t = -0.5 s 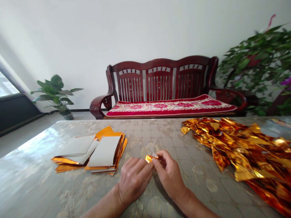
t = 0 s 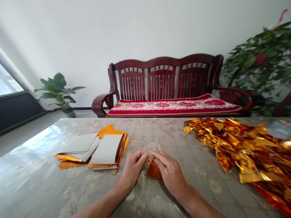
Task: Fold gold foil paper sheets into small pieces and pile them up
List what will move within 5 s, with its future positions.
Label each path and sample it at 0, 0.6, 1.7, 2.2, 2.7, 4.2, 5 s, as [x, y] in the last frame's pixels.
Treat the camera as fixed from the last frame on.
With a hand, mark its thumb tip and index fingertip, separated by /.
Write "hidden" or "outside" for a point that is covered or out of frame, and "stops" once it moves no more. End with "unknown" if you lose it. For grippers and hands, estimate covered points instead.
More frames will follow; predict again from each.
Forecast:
folded gold foil paper piece: [154, 168] [154, 170] [149, 157] [150, 157] [149, 158] [150, 155] [152, 159]
left hand: [148, 154]/[148, 161] [153, 159]/[151, 164] [141, 151]/[139, 153] [143, 152]/[142, 152] [142, 153]/[141, 155] [145, 152]/[142, 155] [149, 159]/[151, 157]
right hand: [156, 159]/[148, 153] [155, 160]/[150, 148] [158, 156]/[160, 146] [158, 156]/[156, 150] [157, 157]/[156, 155] [152, 158]/[152, 153] [154, 160]/[155, 147]

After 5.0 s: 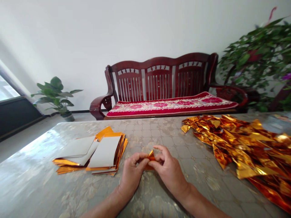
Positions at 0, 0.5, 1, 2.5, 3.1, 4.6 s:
folded gold foil paper piece: [151, 160] [151, 161] [150, 164] [151, 167] [151, 164] [152, 166]
left hand: [147, 159]/[149, 158] [148, 160]/[150, 152] [148, 159]/[150, 154] [148, 158]/[150, 159] [149, 159]/[151, 154] [148, 159]/[151, 160]
right hand: [152, 160]/[153, 148] [154, 156]/[152, 157] [153, 157]/[150, 157] [154, 156]/[152, 159] [155, 156]/[154, 157] [154, 158]/[154, 157]

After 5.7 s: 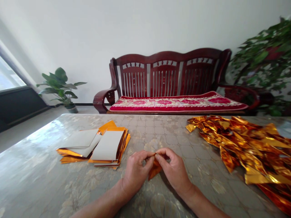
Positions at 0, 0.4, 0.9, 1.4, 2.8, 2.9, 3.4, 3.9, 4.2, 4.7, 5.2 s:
folded gold foil paper piece: [155, 167] [155, 168] [154, 168] [152, 167] [159, 154] [158, 154] [158, 155] [154, 154] [154, 156] [153, 157] [152, 160]
left hand: [152, 156]/[156, 158] [150, 155]/[153, 159] [151, 152]/[152, 158] [149, 152]/[150, 158] [148, 152]/[149, 156] [147, 151]/[148, 155] [151, 157]/[151, 150] [148, 154]/[147, 146] [149, 154]/[147, 146] [149, 156]/[147, 150] [149, 156]/[147, 150]
right hand: [158, 154]/[156, 156] [156, 155]/[155, 158] [157, 158]/[151, 155] [160, 159]/[151, 156] [165, 149]/[165, 148] [165, 150]/[164, 149] [164, 152]/[165, 149] [159, 157]/[161, 155] [160, 156]/[159, 155] [160, 158]/[156, 151] [157, 158]/[155, 157]

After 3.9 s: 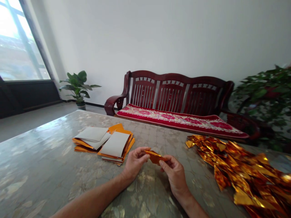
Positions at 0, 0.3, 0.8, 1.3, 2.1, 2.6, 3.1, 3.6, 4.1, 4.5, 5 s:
folded gold foil paper piece: [155, 157] [155, 159] [154, 160] [153, 163] stops
left hand: [151, 156]/[150, 150] [152, 156]/[150, 150] [152, 158]/[150, 154] [151, 158]/[149, 153] [154, 160]/[150, 146] [153, 161]/[152, 152] [151, 163]/[150, 151] [151, 158]/[148, 157] [149, 157]/[146, 155] [147, 157]/[145, 156] [149, 155]/[146, 154]
right hand: [159, 160]/[161, 160] [160, 159]/[160, 160] [160, 162]/[157, 156] [158, 162]/[156, 161] [157, 161]/[154, 158] [157, 161]/[155, 158] [156, 161]/[154, 163] stops

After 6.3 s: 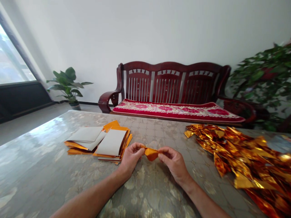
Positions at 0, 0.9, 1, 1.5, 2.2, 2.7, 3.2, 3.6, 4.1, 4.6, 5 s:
folded gold foil paper piece: [152, 154] [154, 155] [153, 156] [152, 158] [152, 161] [152, 162] [152, 163] [151, 161] [152, 162] [150, 163] [150, 164]
left hand: [147, 149]/[145, 148] [147, 156]/[148, 154] [149, 157]/[150, 156] [152, 156]/[153, 157] [153, 156]/[154, 156] [154, 154]/[154, 159] [153, 154]/[154, 159] [151, 152]/[151, 157] [157, 153]/[153, 158] [153, 156]/[152, 158] [152, 153]/[149, 156]
right hand: [158, 154]/[158, 152] [159, 154]/[159, 150] [158, 155]/[158, 151] [155, 157]/[155, 151] [157, 153]/[156, 155] [157, 152]/[156, 156] [156, 153]/[156, 156] [158, 152]/[157, 155] [156, 152]/[155, 154] [155, 156]/[155, 158] [157, 156]/[158, 156]

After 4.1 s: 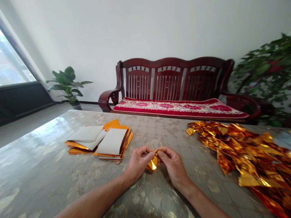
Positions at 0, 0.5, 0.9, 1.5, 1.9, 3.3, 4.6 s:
folded gold foil paper piece: [153, 161] [151, 162] [151, 162] [154, 154] [154, 154] [152, 157] [154, 157]
left hand: [158, 152]/[154, 157] [154, 155]/[153, 157] [153, 152]/[150, 155] [147, 151]/[152, 146] [149, 153]/[151, 147] [147, 155]/[151, 156] [146, 160]/[148, 161]
right hand: [157, 151]/[156, 152] [156, 155]/[156, 157] [158, 155]/[159, 154] [164, 149]/[164, 148] [163, 149]/[164, 148] [163, 157]/[155, 156] [161, 160]/[155, 160]

